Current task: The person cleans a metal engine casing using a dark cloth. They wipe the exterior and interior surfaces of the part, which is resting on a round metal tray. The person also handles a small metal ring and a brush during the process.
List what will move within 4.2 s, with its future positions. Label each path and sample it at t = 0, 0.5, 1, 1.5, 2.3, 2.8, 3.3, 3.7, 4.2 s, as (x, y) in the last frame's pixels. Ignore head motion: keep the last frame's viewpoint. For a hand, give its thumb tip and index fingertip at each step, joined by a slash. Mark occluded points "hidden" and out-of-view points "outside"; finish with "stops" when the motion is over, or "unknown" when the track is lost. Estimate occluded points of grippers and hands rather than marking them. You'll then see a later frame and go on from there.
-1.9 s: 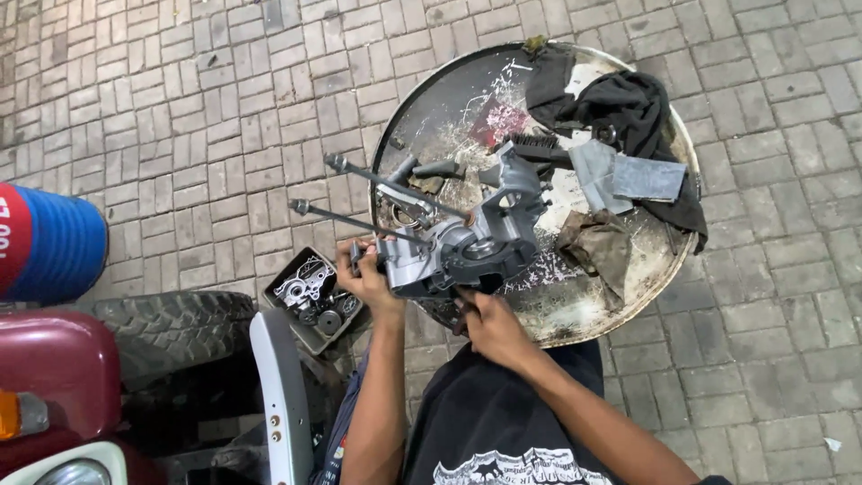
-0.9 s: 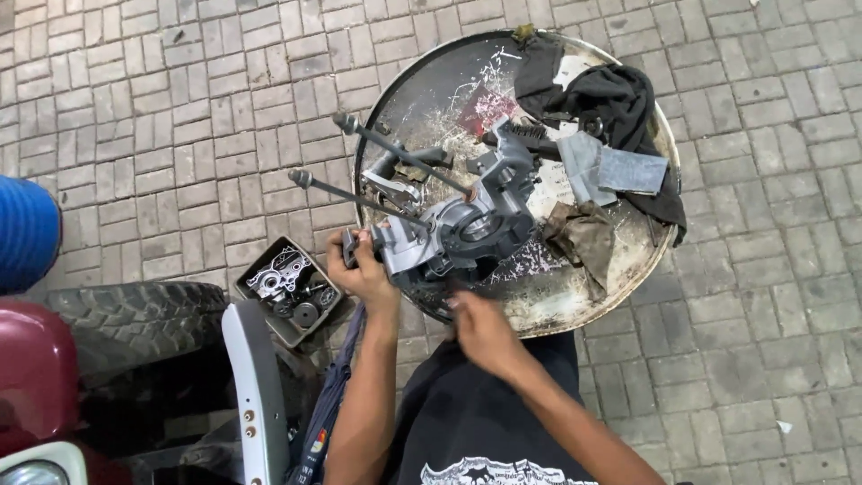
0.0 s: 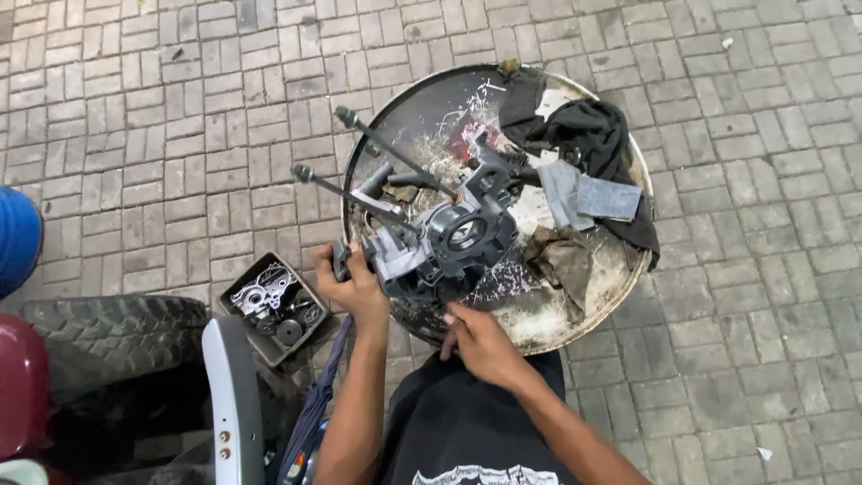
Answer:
grey metal engine casing with two long studs: (447, 240) (458, 241) (460, 231) (465, 234) (481, 220) (489, 215) stops
small dark cleaning cloth: (446, 311) (455, 307) (468, 307) (468, 304) (483, 297) (499, 282) stops
left hand: (351, 242)/(346, 248) (366, 233)/(355, 238) (372, 219)/(360, 223) (379, 215)/(367, 220) (401, 212)/(386, 218) (407, 210)/(397, 217) (418, 212)/(407, 224) (416, 207)/(406, 216) (416, 205)/(406, 214)
right hand: (449, 322)/(443, 325) (456, 316)/(454, 328) (466, 330)/(463, 302) (467, 322)/(462, 294) (486, 317)/(497, 310) (501, 308)/(478, 279) (504, 313)/(479, 275) (504, 314)/(478, 272) (508, 319)/(487, 283)

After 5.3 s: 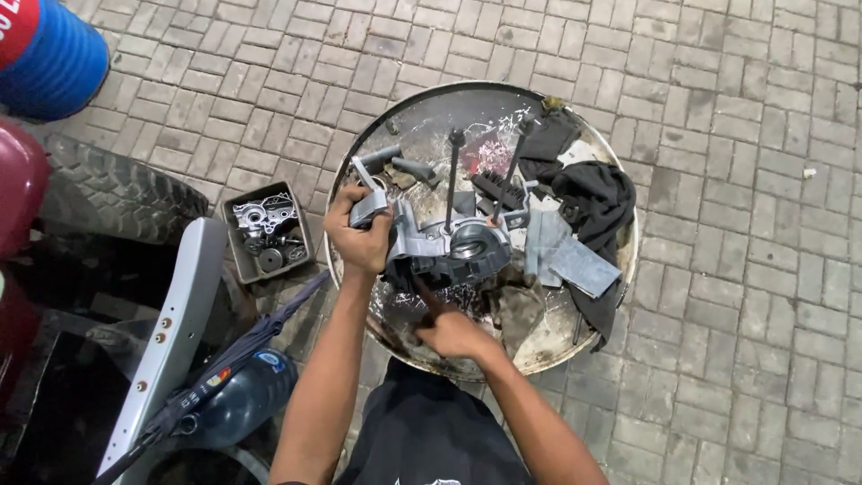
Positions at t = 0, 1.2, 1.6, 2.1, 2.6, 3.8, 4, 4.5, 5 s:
grey metal engine casing with two long studs: (453, 248) (450, 245) (440, 242) (429, 237) (430, 235) (433, 245) (434, 242) (423, 237) (428, 233)
small dark cleaning cloth: (424, 313) (421, 313) (409, 307) (400, 312) (401, 298) (419, 299) (411, 301) (392, 300) (385, 297)
left hand: (389, 206)/(376, 205) (386, 200)/(373, 199) (384, 197)/(373, 193) (379, 180)/(369, 176) (383, 179)/(371, 174) (385, 188)/(374, 182) (383, 184)/(371, 179) (387, 188)/(375, 181) (386, 165)/(376, 158)
right hand: (409, 346)/(412, 295) (405, 343)/(424, 328) (394, 335)/(401, 281) (385, 325)/(398, 321) (388, 317)/(405, 310) (414, 308)/(426, 318) (403, 323)/(423, 329) (377, 311)/(401, 310) (360, 306)/(391, 298)

